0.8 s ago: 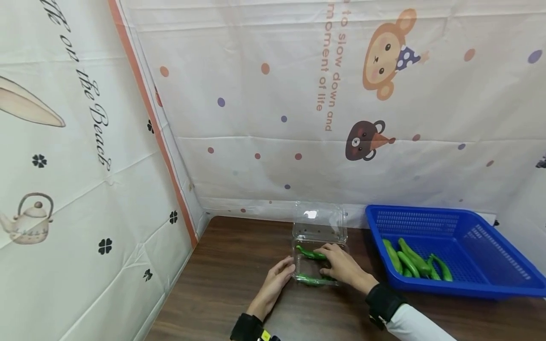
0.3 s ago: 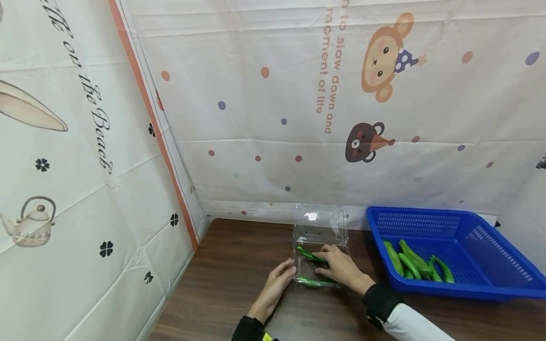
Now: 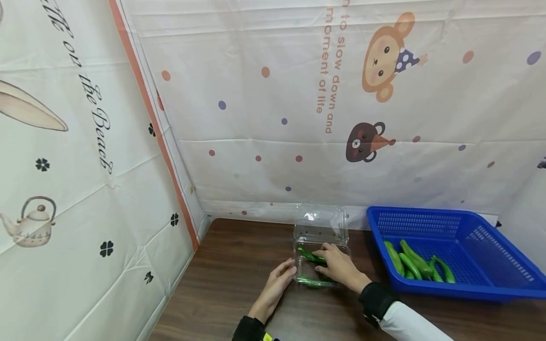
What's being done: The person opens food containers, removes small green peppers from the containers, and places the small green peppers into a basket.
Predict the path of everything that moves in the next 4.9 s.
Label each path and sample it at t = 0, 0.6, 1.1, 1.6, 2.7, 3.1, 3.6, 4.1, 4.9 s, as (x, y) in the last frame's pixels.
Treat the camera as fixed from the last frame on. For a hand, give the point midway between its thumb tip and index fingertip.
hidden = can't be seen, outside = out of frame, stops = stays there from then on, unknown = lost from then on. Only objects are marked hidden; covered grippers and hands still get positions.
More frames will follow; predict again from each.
slender green pepper: (315, 258) (314, 266) (314, 265) (315, 252) (324, 229) (329, 224) (333, 218) (337, 216) (343, 206)
right hand: (317, 265) (317, 270) (319, 269) (320, 257) (327, 232) (332, 228) (336, 222) (340, 219) (346, 209)

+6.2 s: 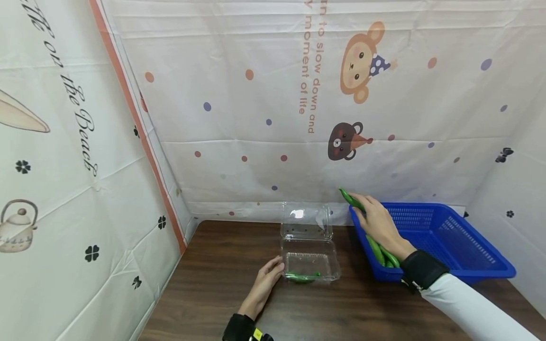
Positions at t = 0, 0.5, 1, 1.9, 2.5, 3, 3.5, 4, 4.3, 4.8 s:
slender green pepper: (352, 201) (364, 196) (377, 190) (392, 197) (392, 206) (389, 217) (385, 231) (383, 238) (385, 240) (387, 242)
right hand: (355, 203) (365, 196) (379, 189) (395, 197) (397, 207) (393, 219) (390, 234) (388, 242) (388, 245) (388, 251)

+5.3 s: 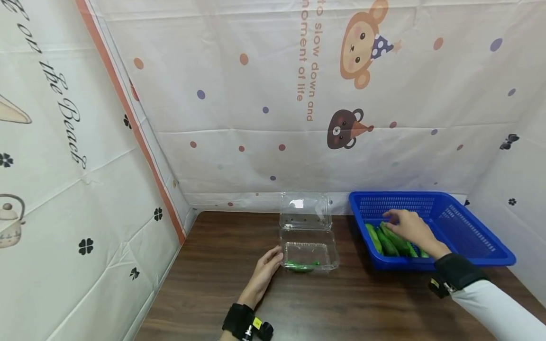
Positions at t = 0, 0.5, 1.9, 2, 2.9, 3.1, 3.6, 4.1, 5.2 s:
right hand: (388, 224) (371, 192) (336, 201) (337, 203) (319, 222) (317, 227) (313, 242) (304, 252) (296, 265)

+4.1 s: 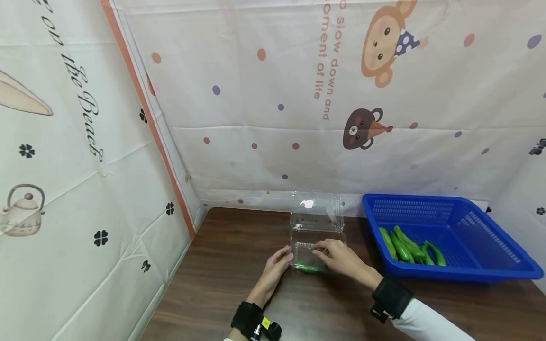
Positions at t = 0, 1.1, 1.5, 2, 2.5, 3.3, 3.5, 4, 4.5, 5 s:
thick green pepper: (310, 268) (307, 267) (307, 266) (306, 266) (306, 264) (312, 258) (312, 253) (313, 242) (316, 228) (320, 214)
right hand: (315, 254) (307, 266) (307, 265) (304, 268) (305, 267) (310, 261) (311, 257) (312, 244) (315, 229) (320, 215)

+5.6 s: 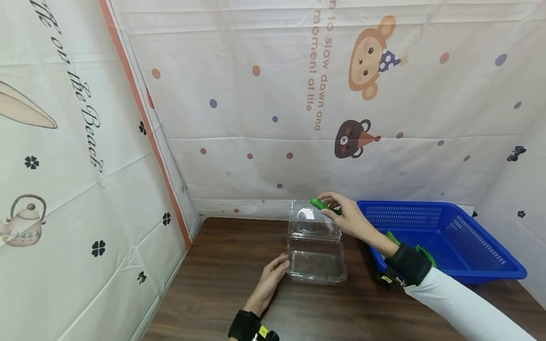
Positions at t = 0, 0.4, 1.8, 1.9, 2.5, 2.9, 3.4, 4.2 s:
thick green pepper: (323, 207) (324, 200) (363, 179) (365, 179) (380, 178) (384, 180) (388, 182) (393, 188)
right hand: (323, 206) (324, 200) (362, 177) (364, 176) (381, 174) (386, 176) (390, 180) (396, 185)

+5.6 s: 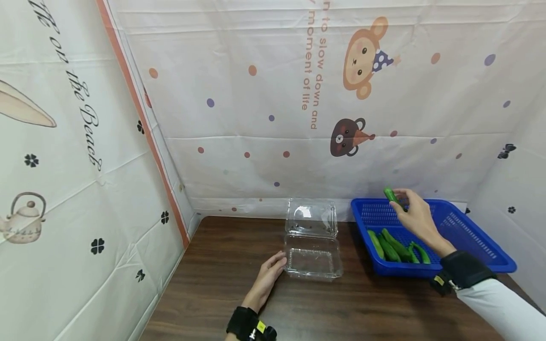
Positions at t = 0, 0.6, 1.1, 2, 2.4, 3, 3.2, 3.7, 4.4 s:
thick green pepper: (393, 200) (393, 209) (393, 216) (396, 233) (396, 235) (391, 239) stops
right hand: (398, 198) (396, 207) (395, 216) (402, 234) (403, 236) (399, 242) (399, 243) (398, 244) (398, 236)

